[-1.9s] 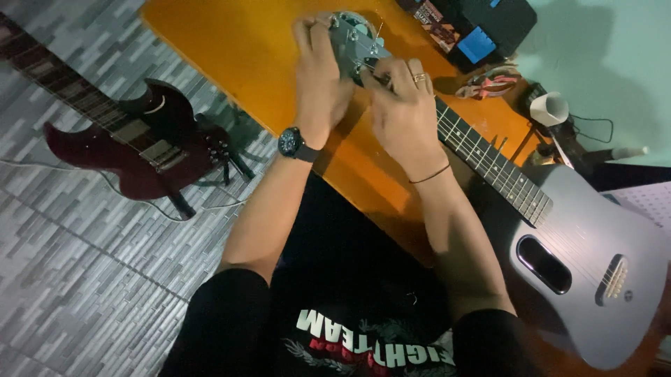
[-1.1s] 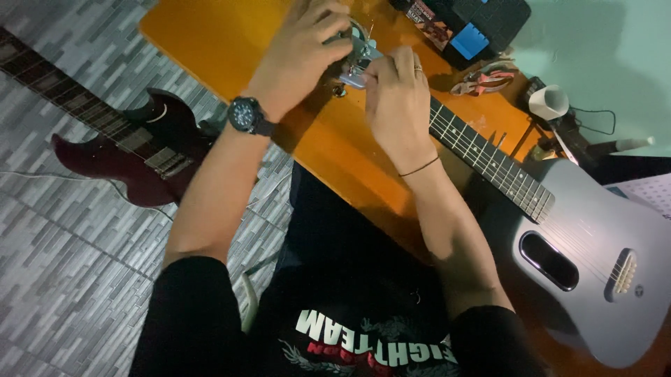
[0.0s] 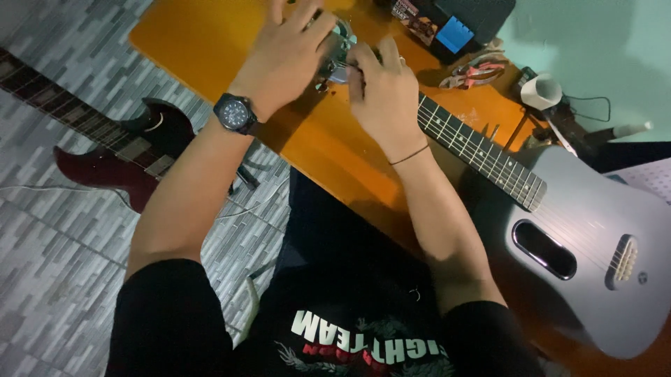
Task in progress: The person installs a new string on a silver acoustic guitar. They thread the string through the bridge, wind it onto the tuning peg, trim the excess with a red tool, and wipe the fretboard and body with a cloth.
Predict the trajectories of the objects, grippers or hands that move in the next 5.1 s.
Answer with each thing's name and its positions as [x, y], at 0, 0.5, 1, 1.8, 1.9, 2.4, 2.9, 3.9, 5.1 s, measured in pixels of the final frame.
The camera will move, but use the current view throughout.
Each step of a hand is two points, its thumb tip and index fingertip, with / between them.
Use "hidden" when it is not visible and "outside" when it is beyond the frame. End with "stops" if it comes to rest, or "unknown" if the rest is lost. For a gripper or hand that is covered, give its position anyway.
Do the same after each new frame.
red string winder: hidden hidden hidden [402, 145] [394, 145] [358, 145] [308, 91] [324, 86] [315, 78]
left hand: [325, 46]/[330, 34] [312, 49]/[336, 40] [327, 31]/[334, 29] [386, 143]/[388, 130] [409, 156]/[417, 137] [345, 160]/[350, 134] [300, 98]/[298, 92] [341, 131]/[329, 109] [331, 115]/[317, 109]
right hand: [357, 66]/[353, 63] [340, 65]/[342, 60] [328, 57]/[330, 54] [332, 39]/[334, 50] [332, 36]/[335, 44] [335, 37]/[337, 46] [333, 40]/[335, 47] [333, 37]/[332, 43] [319, 33]/[321, 32]

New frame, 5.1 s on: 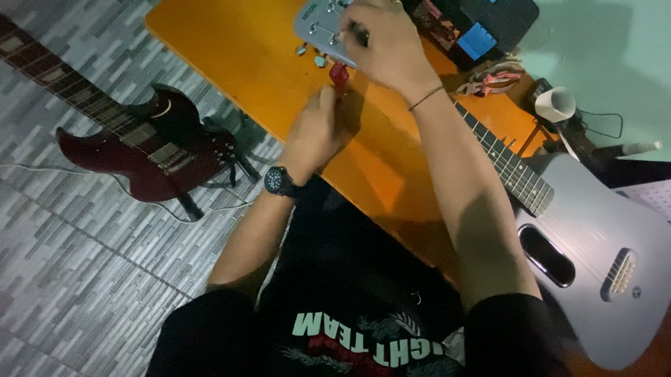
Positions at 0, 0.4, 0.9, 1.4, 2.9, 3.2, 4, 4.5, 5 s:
red string winder: [339, 79] [335, 85] [339, 83] [338, 88] [340, 70] [342, 69] [339, 65] [345, 63] [346, 69]
left hand: [351, 116]/[338, 110] [352, 101]/[337, 91] [344, 98]/[340, 60] [340, 97]/[342, 81] [312, 92]/[320, 81] [319, 81]/[322, 72] [311, 97]/[321, 63] [330, 76]/[334, 61] [320, 102]/[330, 77]
right hand: [346, 33]/[349, 33] [351, 33]/[352, 37] [351, 36]/[348, 45] [357, 39]/[355, 36] [364, 26]/[357, 33] [359, 30]/[354, 40] [360, 29]/[358, 33] [374, 29]/[368, 34] [370, 26]/[368, 29]

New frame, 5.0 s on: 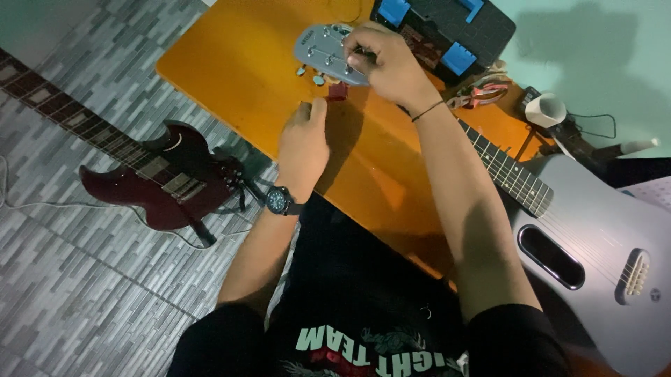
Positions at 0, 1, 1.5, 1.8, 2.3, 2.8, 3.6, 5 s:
left hand: [313, 126]/[319, 103] [305, 121]/[315, 93] [320, 84]/[319, 86] [343, 132]/[336, 111] [310, 121]/[315, 97] [311, 117]/[314, 96] [351, 137]/[344, 113] [338, 125]/[341, 110]
right hand: [351, 55]/[349, 58] [351, 56]/[350, 58] [352, 58]/[350, 59] [353, 55]/[352, 60] [352, 55]/[351, 59] [354, 55]/[350, 57] [355, 51]/[351, 53] [350, 45]/[343, 41]

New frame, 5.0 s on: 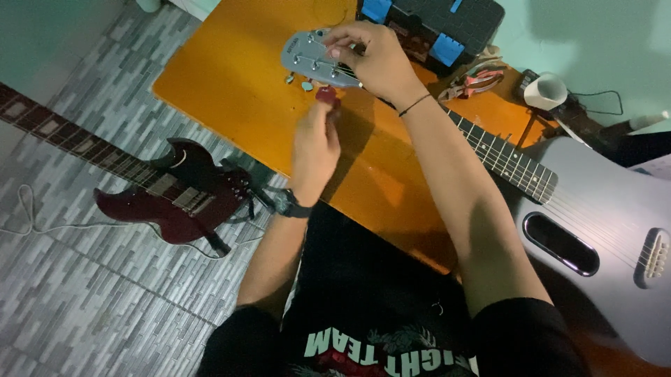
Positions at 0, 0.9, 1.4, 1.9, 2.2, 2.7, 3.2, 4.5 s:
red string winder: [328, 101] [328, 101] [318, 89] [319, 94] [320, 98] [317, 99] [369, 144] [414, 172]
left hand: [330, 127]/[331, 111] [334, 131]/[336, 118] [304, 95]/[302, 93] [290, 118]/[296, 98] [307, 127]/[310, 106] [324, 116]/[312, 108] [369, 149]/[357, 145] [404, 172]/[403, 162]
right hand: [331, 47]/[324, 44] [332, 47]/[325, 45] [338, 48]/[327, 48] [333, 51]/[325, 49] [333, 54]/[324, 49] [335, 47]/[327, 43] [443, 125]/[445, 110] [470, 171]/[475, 153]

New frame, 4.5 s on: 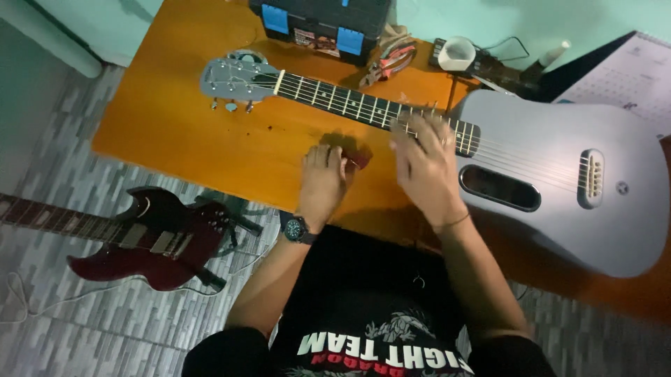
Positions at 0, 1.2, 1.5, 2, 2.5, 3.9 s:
silver acoustic guitar: [472, 141] [456, 139] [462, 146] [471, 150] [467, 142] [472, 145]
red string winder: [353, 158] [286, 36] [274, 49] [271, 53] [263, 39] [263, 42]
left hand: [344, 160]/[341, 151] [281, 98]/[273, 109] [281, 100]/[279, 107] [284, 103]/[283, 112] [286, 102]/[291, 109] [287, 103]/[295, 111]
right hand: [392, 142]/[390, 125] [294, 30]/[283, 24] [288, 42]/[268, 37] [281, 40]/[265, 42] [265, 39]/[255, 33] [268, 32]/[261, 38]

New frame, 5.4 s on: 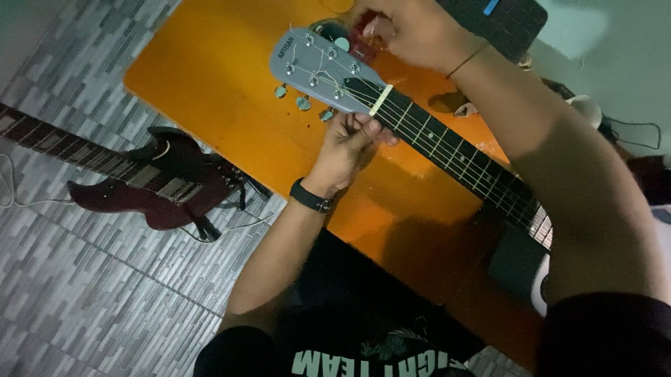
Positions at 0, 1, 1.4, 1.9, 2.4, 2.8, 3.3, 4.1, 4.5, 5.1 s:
silver acoustic guitar: [553, 235] [569, 252] [565, 245] [568, 251] [571, 255] [577, 255] [571, 257] [570, 247] stops
red string winder: [365, 37] [412, 44] [439, 69] [434, 82] [429, 94] [425, 101] stops
round glass jar: [330, 40] [330, 40] [330, 40] [330, 40] [330, 40] [321, 54] [296, 75] [316, 104] stops
left hand: [379, 124]/[382, 134] [378, 124]/[383, 135] [381, 117]/[373, 132] [382, 119]/[370, 117] [388, 133]/[382, 123] [367, 88]/[298, 13] [325, 105]/[279, 28] [344, 179]/[323, 159] [449, 236]/[452, 219] [442, 232]/[442, 218]
right hand: [374, 22]/[355, 26] [423, 46]/[405, 39] [444, 82]/[439, 61] [438, 100]/[426, 79] [435, 150]/[444, 89] [447, 143]/[458, 82] [429, 156]/[434, 101] [611, 164]/[611, 179] [625, 192]/[624, 198] [592, 173]/[597, 178]

